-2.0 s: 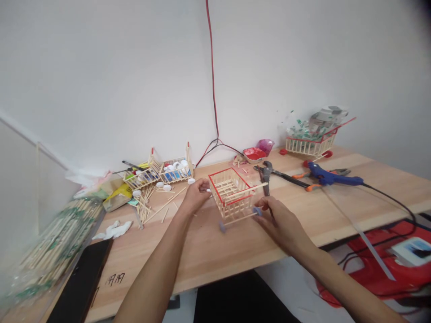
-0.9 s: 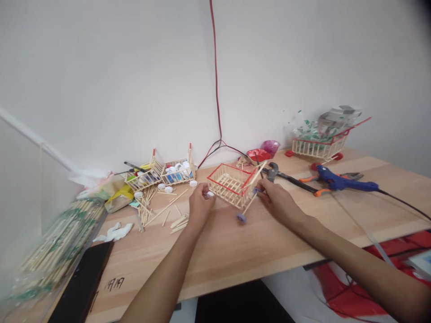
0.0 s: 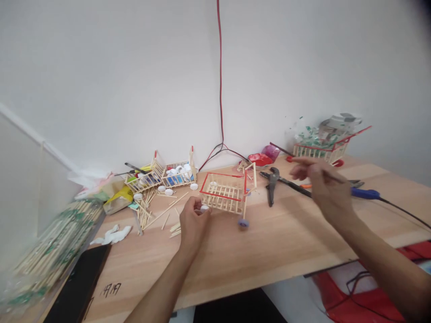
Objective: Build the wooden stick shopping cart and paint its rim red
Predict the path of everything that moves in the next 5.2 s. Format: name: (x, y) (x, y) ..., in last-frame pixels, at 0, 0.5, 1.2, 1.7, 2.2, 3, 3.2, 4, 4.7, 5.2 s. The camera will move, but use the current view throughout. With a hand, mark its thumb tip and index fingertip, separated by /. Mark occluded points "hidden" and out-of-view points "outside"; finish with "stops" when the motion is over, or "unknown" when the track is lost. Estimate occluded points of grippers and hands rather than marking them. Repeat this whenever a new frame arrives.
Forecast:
long thin dark paintbrush: (310, 164) (351, 147) (301, 143) (302, 136) (319, 134) (286, 149) (292, 149) (308, 140) (297, 145) (298, 138)
right hand: (313, 162)/(296, 160) (357, 134)/(344, 147) (306, 127)/(302, 141) (308, 121)/(301, 136) (326, 121)/(315, 135) (288, 145)/(284, 153) (295, 145)/(293, 155) (318, 128)/(311, 139) (305, 129)/(300, 142) (307, 124)/(301, 138)

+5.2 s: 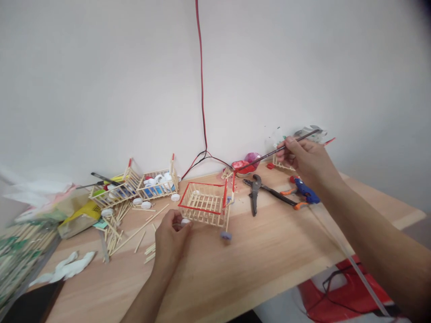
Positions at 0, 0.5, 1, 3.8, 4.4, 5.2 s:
long thin dark paintbrush: (277, 150) (286, 151) (311, 165) (311, 279) (329, 281) (355, 283)
right hand: (284, 136)/(280, 149) (295, 139)/(285, 149) (314, 158)/(298, 169) (279, 269)/(269, 262) unknown

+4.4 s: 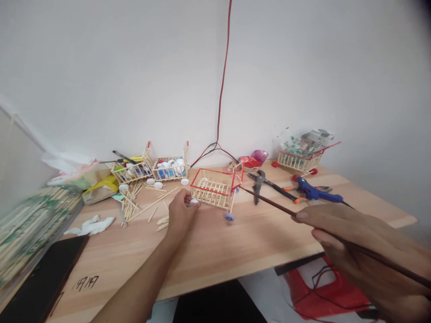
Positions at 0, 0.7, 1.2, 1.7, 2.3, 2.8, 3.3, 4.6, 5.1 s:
long thin dark paintbrush: (318, 232) (338, 233) (344, 219) (350, 188) (341, 187) (289, 193) (297, 194) (301, 200) (302, 201)

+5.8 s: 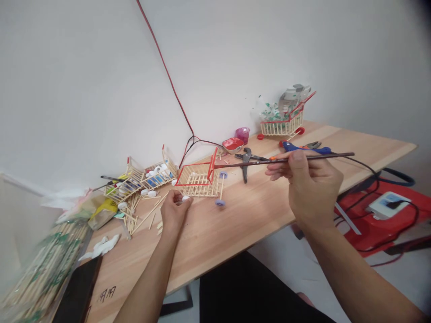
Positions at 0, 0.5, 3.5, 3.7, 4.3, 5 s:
long thin dark paintbrush: (284, 161) (277, 145) hidden (264, 210) (258, 160) (262, 160)
right hand: (290, 153)/(281, 157) (279, 134)/(270, 144) unknown

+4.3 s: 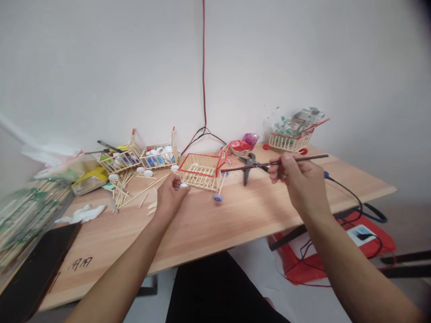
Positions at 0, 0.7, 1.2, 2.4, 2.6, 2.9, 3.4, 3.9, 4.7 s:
long thin dark paintbrush: (273, 163) (273, 165) (267, 177) (268, 158) stops
right hand: (283, 154)/(273, 162) (286, 162)/(272, 164) (278, 175)/(267, 177) (276, 153)/(268, 158) (277, 153)/(269, 157) stops

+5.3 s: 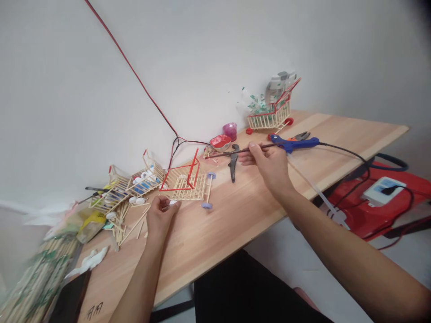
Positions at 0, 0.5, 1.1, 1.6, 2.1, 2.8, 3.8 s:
long thin dark paintbrush: (242, 151) (229, 130) (233, 132) (241, 132) (240, 146) (236, 148) (237, 144)
right hand: (249, 140)/(246, 148) (227, 127)/(227, 132) (233, 128)/(234, 131) (243, 128)/(241, 134) (244, 136)/(244, 144) (241, 136)/(241, 144) (244, 134)/(240, 141)

